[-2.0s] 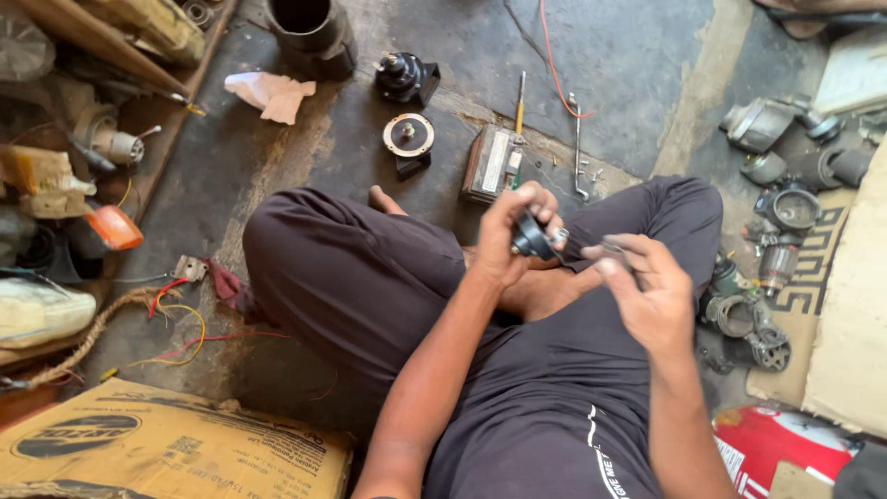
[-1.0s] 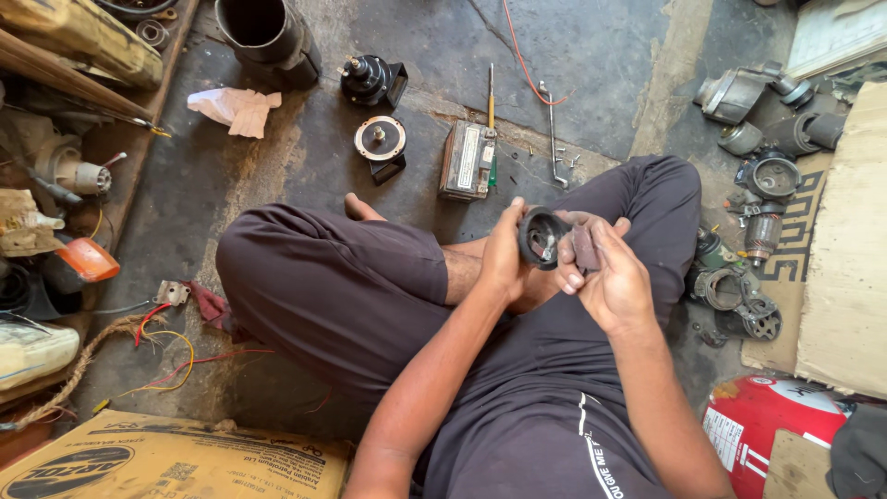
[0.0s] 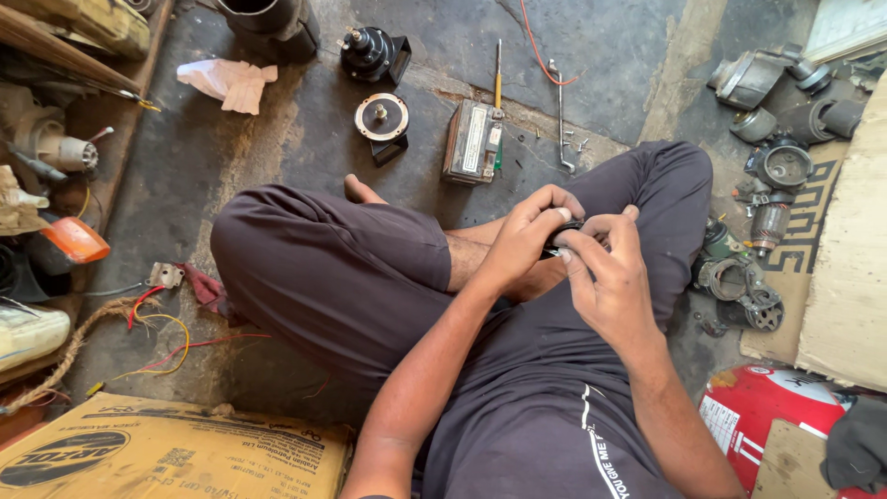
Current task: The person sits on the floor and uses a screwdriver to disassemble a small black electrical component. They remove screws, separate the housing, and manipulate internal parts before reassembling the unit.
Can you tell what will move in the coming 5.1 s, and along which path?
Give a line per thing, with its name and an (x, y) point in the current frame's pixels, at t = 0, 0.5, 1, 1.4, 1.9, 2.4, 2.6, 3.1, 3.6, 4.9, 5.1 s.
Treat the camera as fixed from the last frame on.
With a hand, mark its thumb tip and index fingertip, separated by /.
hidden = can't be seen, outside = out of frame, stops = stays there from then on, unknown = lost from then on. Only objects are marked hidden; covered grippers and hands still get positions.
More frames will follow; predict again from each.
round black horn housing with metal contact: (564, 233) (557, 242) (535, 238) (539, 233) (531, 236) (532, 231) (535, 228) (533, 228) (549, 240) (519, 184) (536, 189)
small folded piece of brown sandpaper: (589, 233) hidden hidden hidden hidden hidden hidden hidden hidden (630, 231) (612, 235)
left hand: (563, 213)/(575, 214) (560, 208)/(564, 220) (552, 197)/(544, 215) (549, 192)/(543, 211) (546, 197)/(543, 213) (545, 190)/(545, 209) (546, 186)/(544, 202) (546, 180)/(550, 207) (557, 187)/(555, 209) (492, 163)/(521, 150) (508, 168)/(530, 148)
right hand: (563, 252)/(562, 233) (556, 254)/(555, 239) (552, 242)/(550, 223) (547, 232)/(543, 216) (556, 241)/(552, 221) (556, 235)/(555, 220) (567, 236)/(567, 221) (550, 240)/(551, 227) (558, 256)/(552, 243) (636, 228)/(631, 222) (622, 232)/(621, 232)

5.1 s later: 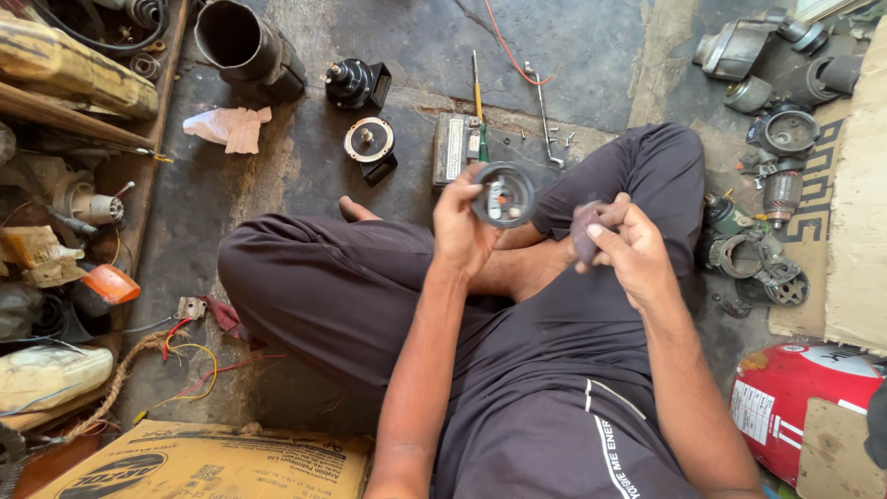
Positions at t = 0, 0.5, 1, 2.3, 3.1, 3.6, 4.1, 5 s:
round black horn housing with metal contact: (503, 195) (524, 214) (529, 220) (548, 218) (546, 220) (547, 214) (547, 212) (514, 202)
small folded piece of brown sandpaper: (586, 230) (580, 219) (556, 220) (568, 223) (569, 220) (581, 214) (551, 262) (553, 267)
left hand: (472, 179)/(491, 157) (503, 186)/(519, 197) (516, 189)/(531, 201) (527, 194)/(543, 199) (528, 190)/(542, 198) (523, 189)/(542, 198) (527, 191)/(544, 194) (492, 172)/(511, 177)
right hand: (595, 226)/(594, 226) (581, 210)/(571, 206) (556, 220)/(554, 207) (556, 227)/(563, 211) (551, 218)/(559, 219) (587, 205)/(577, 205) (557, 234)/(569, 220) (545, 261)/(557, 261)

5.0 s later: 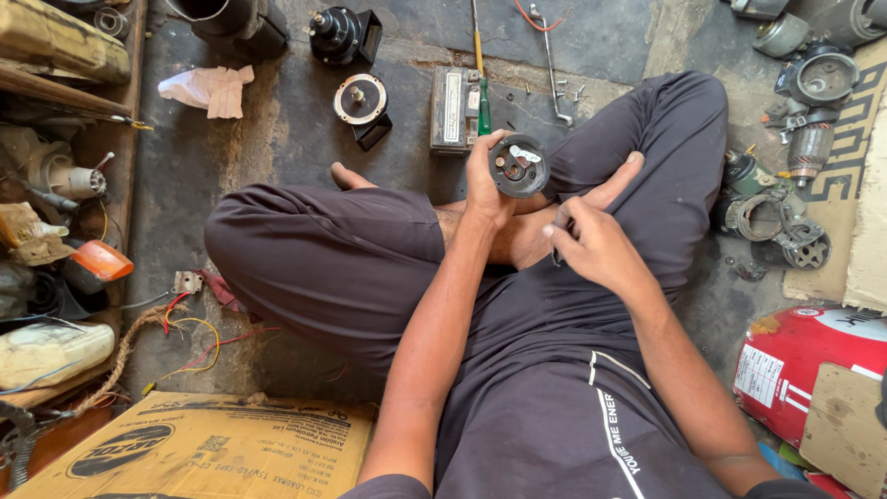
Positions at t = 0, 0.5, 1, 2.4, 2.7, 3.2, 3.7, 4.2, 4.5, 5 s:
round black horn housing with metal contact: (518, 165) (536, 178) (540, 177) (541, 182) (543, 178) (529, 174) stops
small folded piece of brown sandpaper: (560, 236) (583, 239) (575, 198) (559, 191) (557, 192) (555, 194) (556, 193) (568, 193) (557, 193) (558, 195)
left hand: (494, 132)/(515, 138) (517, 143)/(535, 154) (522, 142)/(540, 155) (518, 151)/(536, 160) (522, 151)/(530, 160) (511, 144)/(524, 157) (513, 148)/(519, 162) (508, 151)/(527, 159) (510, 148)/(528, 156) (516, 148)/(528, 159)
right hand: (552, 229)/(565, 228) (567, 209)/(578, 212) (573, 201)/(569, 194) (552, 195)/(557, 181) (547, 190)/(550, 179) (544, 190)/(548, 167) (546, 194)/(540, 178) (558, 191)/(557, 177) (544, 192)/(546, 172) (549, 195)/(545, 178)

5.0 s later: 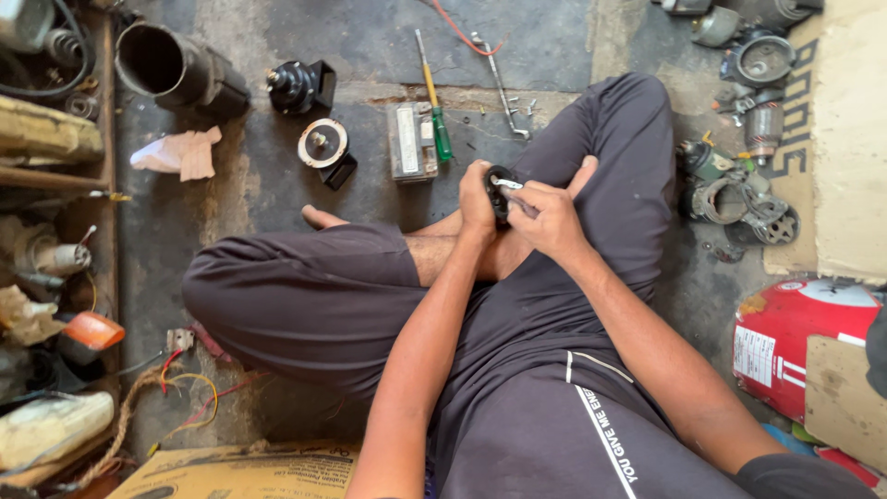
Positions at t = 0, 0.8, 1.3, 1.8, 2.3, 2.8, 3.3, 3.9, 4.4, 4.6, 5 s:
right hand: (512, 205)/(505, 189) (509, 202)/(503, 188) (509, 195)/(508, 185) (514, 200)/(507, 185) (507, 199)/(502, 183) (508, 202)/(504, 185) (520, 194)/(512, 191) (518, 195)/(519, 188) (509, 185)/(520, 180) stops

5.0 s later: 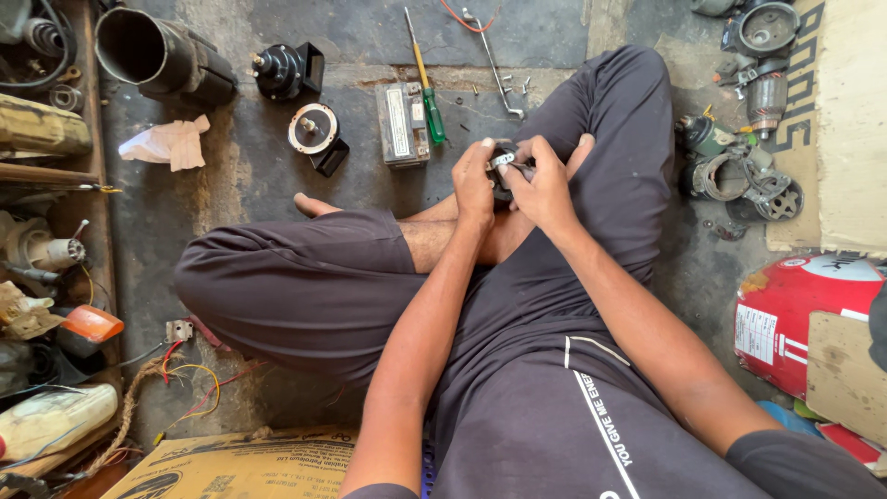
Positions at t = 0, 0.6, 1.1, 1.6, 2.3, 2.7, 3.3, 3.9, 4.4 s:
left hand: (486, 144)/(503, 146) (489, 144)/(505, 150) (488, 146)/(504, 153) (492, 144)/(502, 143) (489, 146)/(494, 159) stops

